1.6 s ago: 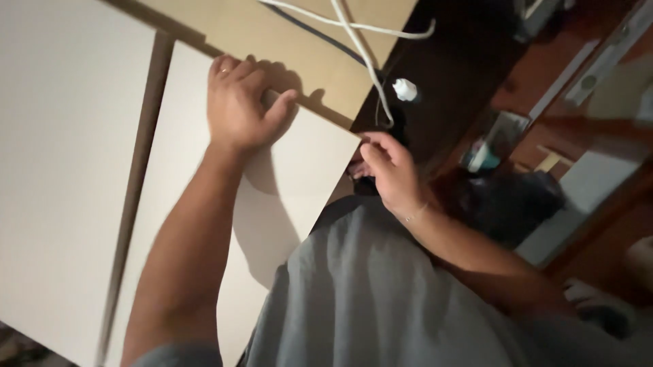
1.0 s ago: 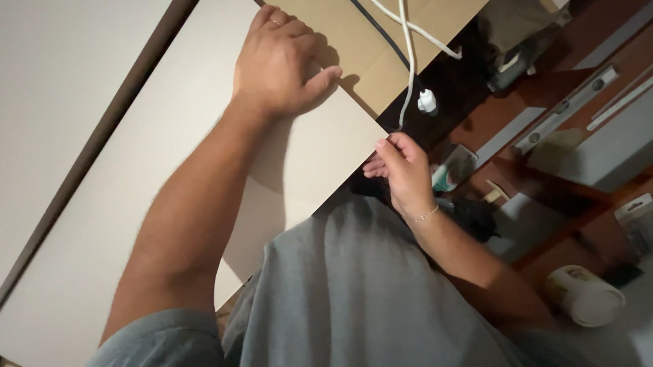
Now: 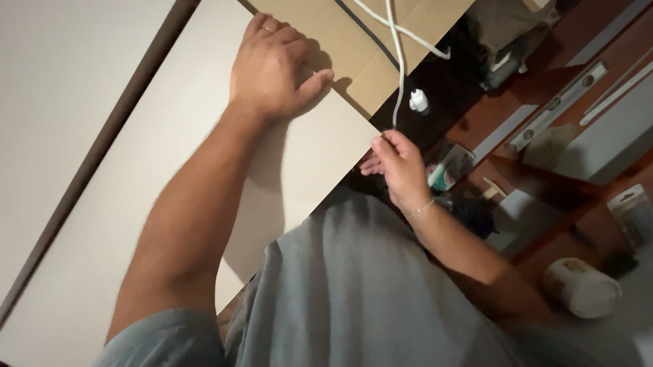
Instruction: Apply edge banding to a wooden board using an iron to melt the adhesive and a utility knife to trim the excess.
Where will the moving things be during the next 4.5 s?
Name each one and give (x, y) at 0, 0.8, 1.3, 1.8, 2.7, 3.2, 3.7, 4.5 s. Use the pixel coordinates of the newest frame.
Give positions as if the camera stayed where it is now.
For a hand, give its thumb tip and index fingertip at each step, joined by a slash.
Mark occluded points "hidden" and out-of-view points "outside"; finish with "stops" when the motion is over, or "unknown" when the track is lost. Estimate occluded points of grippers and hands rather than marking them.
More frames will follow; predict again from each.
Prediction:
orange and black utility knife: hidden outside (421, 159) (410, 164) (404, 171) (413, 158) (406, 167) (408, 170)
right hand: (375, 140)/(374, 144) (438, 0)/outside (417, 139)/(411, 141) (396, 137)/(388, 145) (392, 140)/(384, 149) (407, 129)/(398, 134) (392, 135)/(388, 147) (392, 137)/(388, 149)

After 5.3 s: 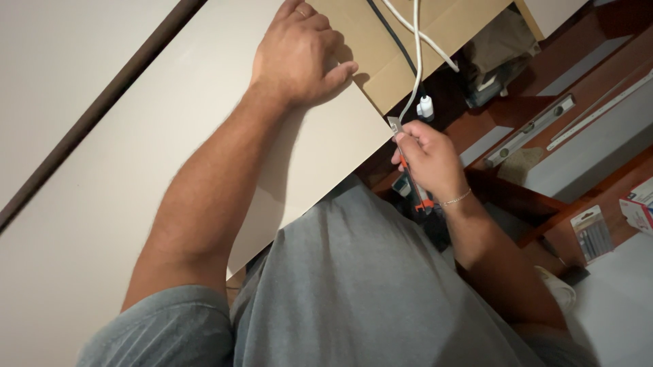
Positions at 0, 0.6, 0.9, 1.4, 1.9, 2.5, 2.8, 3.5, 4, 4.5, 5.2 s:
orange and black utility knife: (410, 169) (403, 175) (402, 176) (412, 169) (420, 170) (409, 178) (410, 180) (403, 184) (397, 187) (385, 196) (365, 208)
left hand: (356, 68)/(336, 53) (356, 68)/(335, 52) (354, 68)/(336, 46) (192, 166)/(163, 140) (106, 252)/(67, 247) (108, 250)/(72, 246) (109, 252)/(73, 248) (110, 253)/(71, 247) (109, 253)/(67, 250) (107, 253)/(65, 247) (116, 245)/(64, 244)
right hand: (400, 136)/(396, 148) (396, 140)/(391, 150) (398, 142)/(390, 148) (415, 135)/(405, 136) (406, 142)/(406, 156) (403, 146)/(394, 153) (401, 149)/(391, 154) (398, 153)/(386, 157) (392, 156)/(382, 158) (377, 167)/(369, 169) (355, 176)/(351, 175)

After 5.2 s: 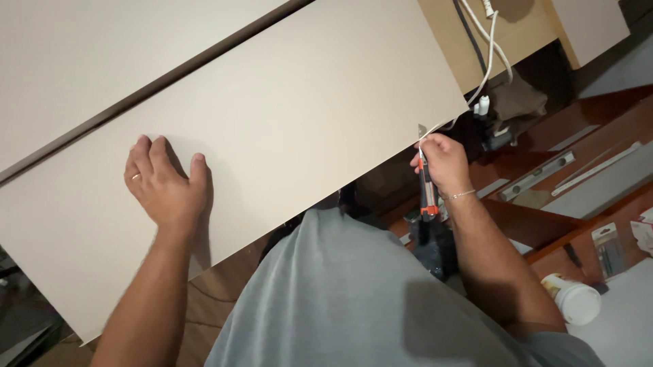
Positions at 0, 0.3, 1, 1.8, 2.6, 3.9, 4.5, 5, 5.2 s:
orange and black utility knife: (425, 174) (414, 180) (381, 200) (371, 212) (361, 213) (315, 244) (285, 266) (274, 271) (268, 274)
left hand: (200, 159)/(163, 140) (201, 159)/(162, 140) (202, 161)/(162, 140) (118, 204)/(78, 219) (53, 258)/(49, 264) (54, 255)/(45, 254) (59, 257)/(53, 258) (53, 259)/(49, 261) (58, 255)/(54, 257)
right hand: (423, 143)/(417, 144) (411, 150)/(404, 151) (376, 169)/(370, 170) (368, 178)/(360, 183) (357, 184)/(352, 184) (311, 212)/(308, 212) (280, 233)/(276, 236) (270, 238)/(266, 244) (264, 242)/(260, 248)

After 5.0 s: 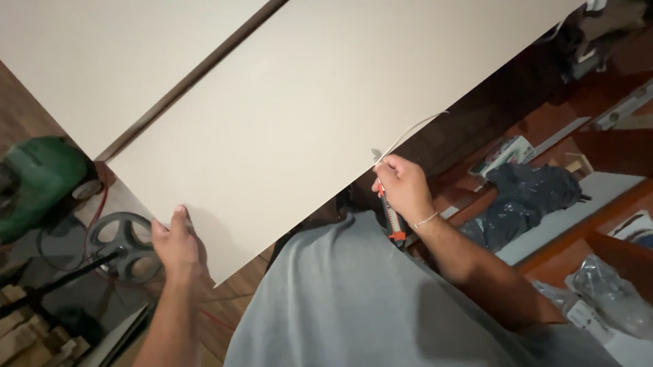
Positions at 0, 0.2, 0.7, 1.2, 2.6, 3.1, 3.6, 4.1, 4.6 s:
orange and black utility knife: (387, 201) (380, 205) (363, 215) (329, 236) (263, 287) (254, 298) (244, 306) (243, 320) (279, 282)
left hand: (177, 211)/(172, 214) (181, 206)/(176, 210) (178, 207)/(174, 205) (172, 209)/(166, 203) (173, 207)/(171, 200) (169, 213)/(168, 207) (171, 209)/(170, 203) (192, 226)/(197, 214) (225, 279)/(227, 268)
right hand: (379, 168)/(374, 175) (373, 173)/(368, 180) (358, 183)/(351, 186) (325, 205)/(318, 209) (259, 255)/(254, 263) (245, 267)/(241, 274) (226, 283)/(223, 288) (218, 316)/(227, 314) (272, 249)/(268, 251)

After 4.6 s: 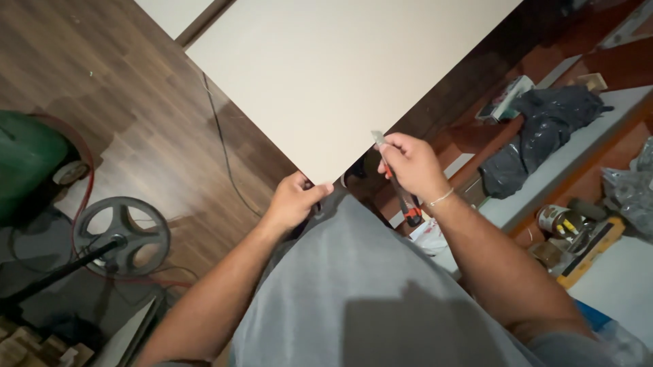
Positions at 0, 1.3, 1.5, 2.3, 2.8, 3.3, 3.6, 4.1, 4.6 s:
orange and black utility knife: (396, 180) (358, 216) (357, 216) (403, 206) (476, 155) outside outside outside outside
left hand: (331, 190)/(326, 183) (293, 139)/(291, 151) (295, 136)/(293, 148) (327, 182)/(322, 178) (292, 134)/(239, 104) (394, 55)/(363, 16) (405, 23)/outside (420, 8)/outside (421, 8)/outside
right hand: (384, 147)/(378, 151) (339, 189)/(336, 194) (336, 192)/(333, 197) (382, 185)/(380, 190) (472, 129)/(467, 133) outside outside outside outside

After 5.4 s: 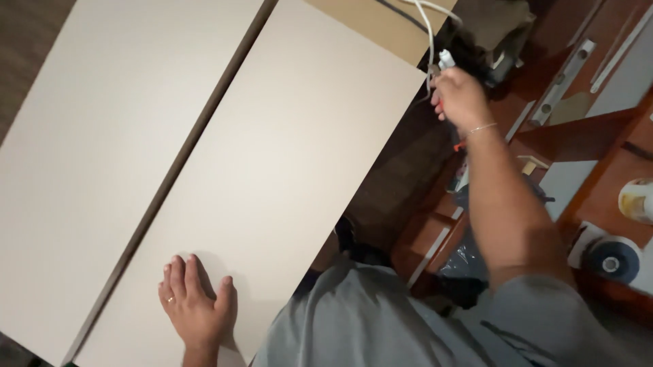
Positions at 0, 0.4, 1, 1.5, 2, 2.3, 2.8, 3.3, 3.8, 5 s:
orange and black utility knife: (447, 112) (450, 99) (451, 99) (450, 106) (451, 113) (447, 117) (445, 120) (433, 146) (438, 134) (402, 198)
right hand: (440, 81)/(430, 89) (436, 75)/(437, 92) (439, 75)/(438, 90) (438, 80)/(434, 95) (437, 84)/(429, 95) (435, 88)/(425, 99) (431, 91)/(423, 101) (417, 113)/(410, 123) (422, 104)/(418, 115) (382, 173)/(378, 175)

